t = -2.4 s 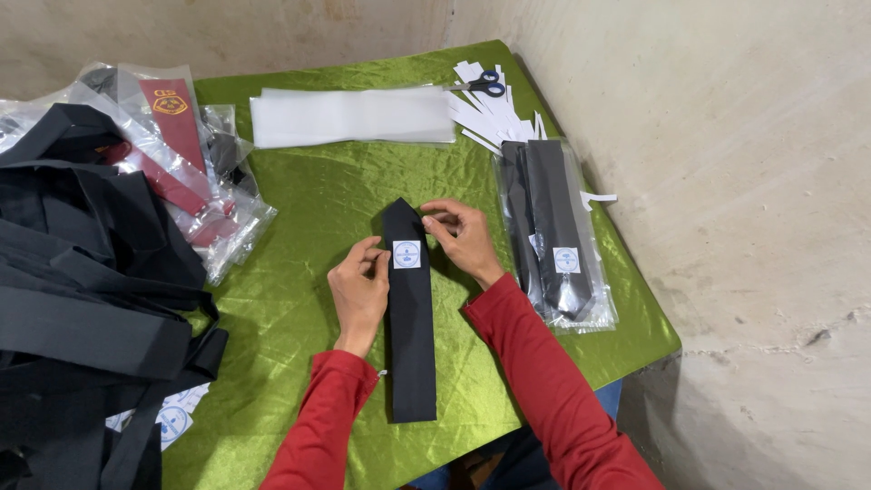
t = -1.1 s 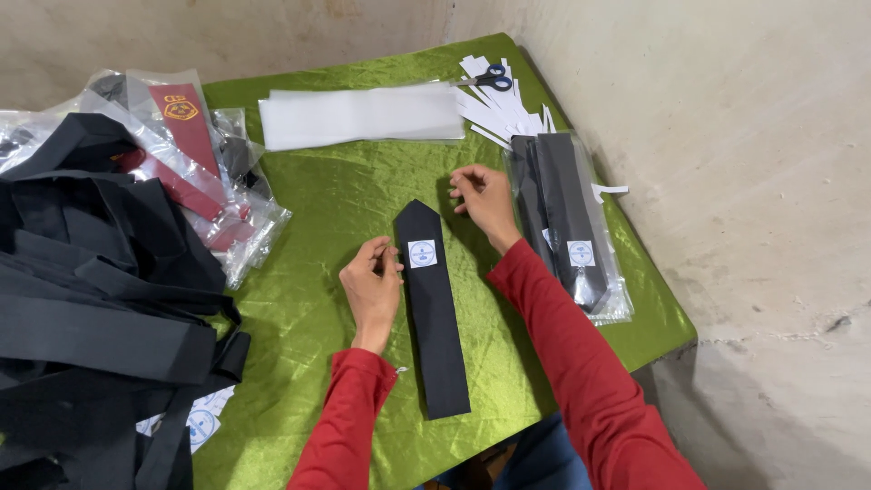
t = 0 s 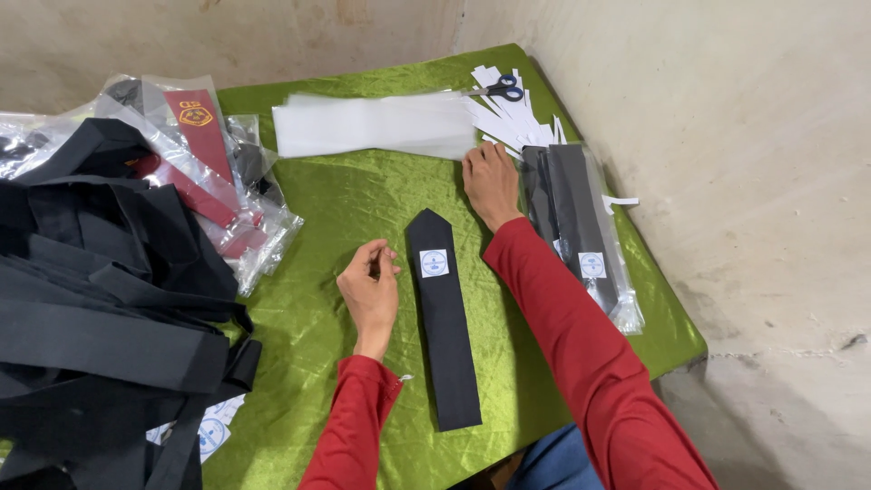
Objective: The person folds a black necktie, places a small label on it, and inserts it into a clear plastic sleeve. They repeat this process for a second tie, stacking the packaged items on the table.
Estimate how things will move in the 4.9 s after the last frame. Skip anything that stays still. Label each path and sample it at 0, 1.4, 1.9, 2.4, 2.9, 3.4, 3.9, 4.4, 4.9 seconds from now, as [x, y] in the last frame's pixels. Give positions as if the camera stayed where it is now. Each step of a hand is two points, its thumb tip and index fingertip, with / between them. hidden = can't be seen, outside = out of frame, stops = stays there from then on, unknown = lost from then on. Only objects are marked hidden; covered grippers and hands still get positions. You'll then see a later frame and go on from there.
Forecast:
clear plastic sleeve: [388, 128] [376, 149] [376, 151] [381, 152] [387, 149] [395, 147] [395, 144] [402, 142] [408, 152]
left hand: [386, 254]/[389, 245] [391, 196]/[376, 178] [387, 191]/[376, 180] [388, 190]/[375, 181] [410, 206]/[389, 180] [409, 206]/[403, 188] [404, 212]/[398, 195] [400, 219]/[396, 198] [396, 236]/[392, 207]
right hand: [467, 161]/[473, 168] [435, 205]/[430, 188] [430, 207]/[430, 191] [416, 210]/[421, 205] [421, 202]/[430, 207] [427, 196]/[435, 199] [441, 195]/[444, 196] [440, 206]/[443, 207] [447, 219]/[448, 219]

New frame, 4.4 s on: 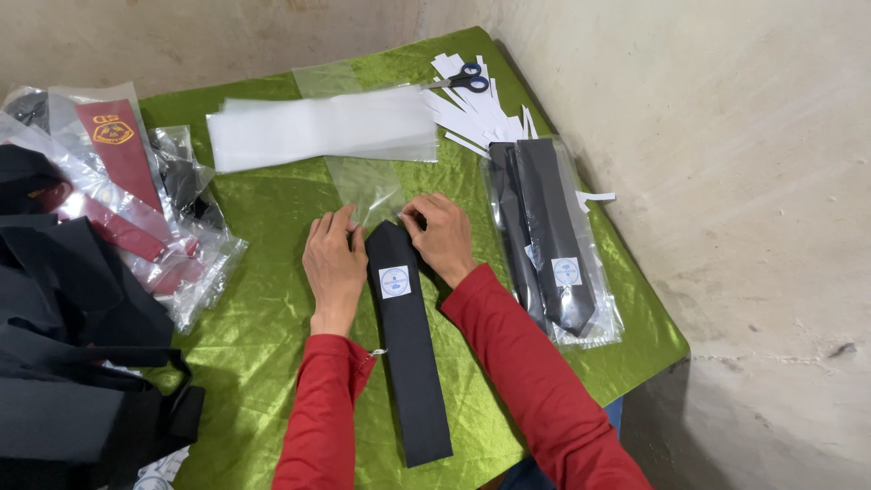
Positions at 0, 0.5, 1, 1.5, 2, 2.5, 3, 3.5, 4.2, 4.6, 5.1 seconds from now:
clear plastic sleeve: [355, 150] [363, 161] [365, 170] [369, 175] [372, 177] [378, 185] [383, 191] [367, 194] [370, 198] stops
left hand: [361, 234]/[354, 212] [357, 253]/[350, 222] [390, 270]/[359, 247] [398, 282]/[359, 247] [398, 284]/[353, 239] [391, 275]/[326, 242] [446, 387]/[396, 325] [448, 455]/[435, 398] [446, 449]/[432, 395] [449, 434]/[419, 368] [451, 349]/[421, 310]
right hand: [404, 217]/[406, 218] [412, 231]/[413, 232] [415, 240]/[417, 241] [415, 251]/[414, 252] [419, 256]/[416, 256] [421, 265]/[415, 267] [420, 269]/[418, 269] [416, 266]/[415, 267] [418, 280]/[415, 280] [423, 287]/[421, 289] [423, 286]/[420, 289]

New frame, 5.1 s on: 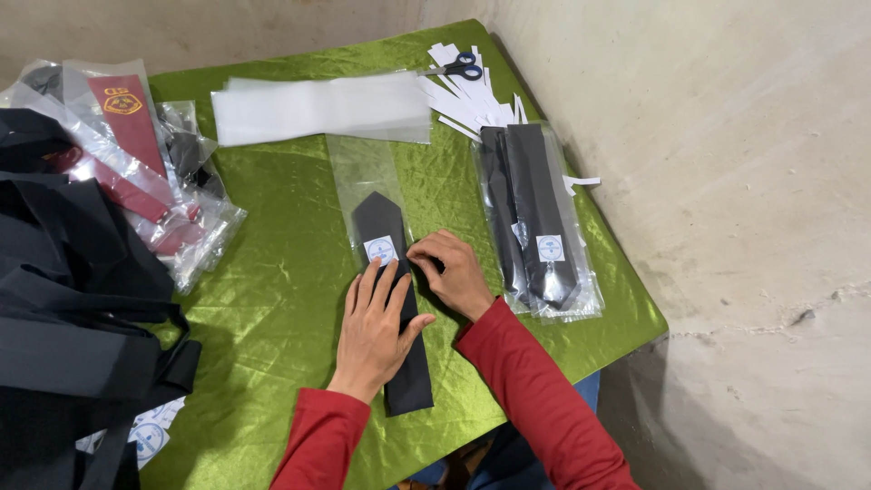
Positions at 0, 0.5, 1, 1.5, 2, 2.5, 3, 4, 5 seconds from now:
clear plastic sleeve: [363, 173] [363, 171] [364, 171] [365, 171] [365, 179] [369, 214] [375, 259] [392, 285] [392, 282]
left hand: [435, 314]/[408, 278] [431, 310]/[400, 277] [437, 314]/[405, 270] [447, 412]/[422, 364] [429, 406]/[424, 374] [428, 404]/[420, 368] [427, 405]/[404, 347] [419, 393]/[395, 346] [415, 388]/[404, 362]
right hand: [410, 255]/[407, 258] [411, 257]/[408, 259] [412, 257]/[408, 260] [411, 258]/[407, 257] [412, 270]/[409, 270] [420, 305]/[418, 305] [427, 356]/[424, 354] [423, 389]/[427, 397] [418, 393]/[427, 376]

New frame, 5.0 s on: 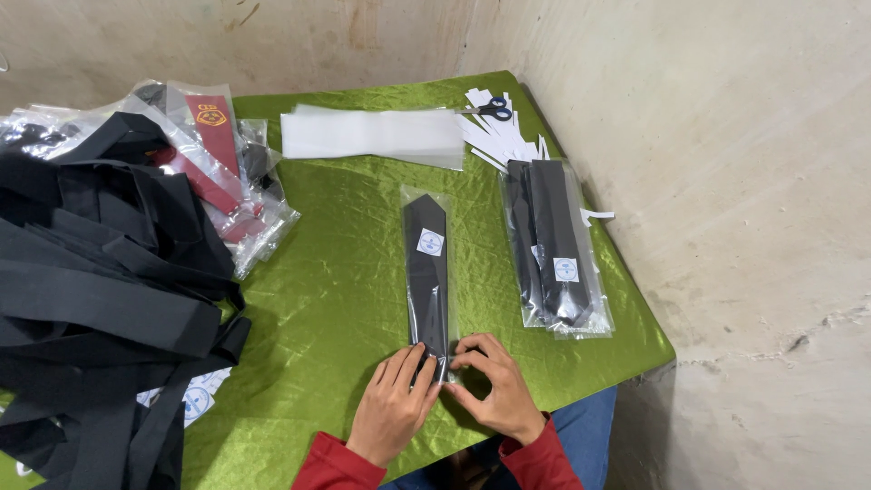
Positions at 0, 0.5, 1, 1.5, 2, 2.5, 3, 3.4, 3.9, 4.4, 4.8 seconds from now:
black necktie with white label: [427, 290] [428, 287] [428, 288] [431, 288] [386, 323] [387, 330] [416, 326] [427, 334] [430, 343] [561, 241] [575, 237]
clear plastic sleeve: [427, 283] [427, 283] [427, 285] [428, 284] [381, 320] [379, 334] [414, 333] [421, 340] [427, 348] [564, 244] [573, 241]
left hand: [439, 384]/[431, 357] [426, 379]/[430, 366] [422, 382]/[426, 368] [444, 404]/[437, 383] [405, 387]/[427, 342] [414, 367]/[413, 333] [390, 364]/[368, 342] [419, 367]/[413, 322] [425, 379]/[422, 323] [403, 400]/[387, 363] [407, 395]/[393, 349]
right hand: [444, 384]/[453, 369] [434, 372]/[437, 354] [429, 381]/[429, 355] [448, 399]/[440, 355] [473, 376]/[460, 370] [443, 359]/[435, 335] [435, 340]/[437, 305] [456, 336]/[456, 307] [441, 350]/[437, 321] [575, 250]/[580, 218] [591, 234]/[595, 212]

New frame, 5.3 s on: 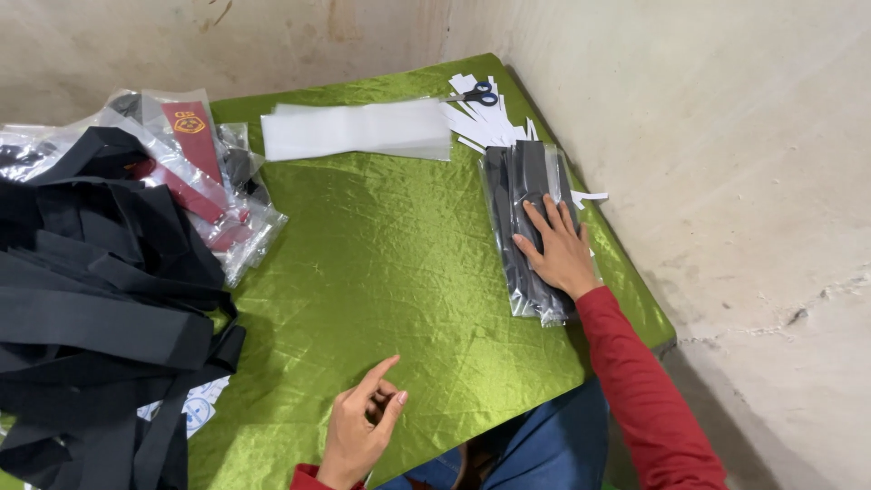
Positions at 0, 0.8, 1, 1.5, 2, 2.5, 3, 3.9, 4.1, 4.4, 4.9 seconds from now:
plain black necktie: [84, 323] [84, 323] [84, 323] [79, 326] [326, 365] [349, 322] [353, 319] [354, 317] [343, 323] [343, 319] [336, 317]
left hand: [403, 394]/[398, 356] [403, 398]/[400, 365] [315, 379]/[311, 358] [186, 333]/[154, 329] [376, 351]/[388, 311] [348, 379]/[332, 337] [343, 375]/[323, 342] [336, 355]/[313, 327] [307, 358]/[288, 329] [338, 390]/[343, 375] [149, 436]/[124, 410]
right hand: [516, 237]/[527, 202] [479, 314]/[480, 267] [443, 355]/[439, 320] [441, 350]/[440, 320] [378, 301]/[378, 273] [435, 193]/[459, 221] [408, 229]/[415, 212] [399, 248]/[390, 234] [366, 353]/[318, 318] [342, 338]/[331, 330] [337, 376]/[313, 326]

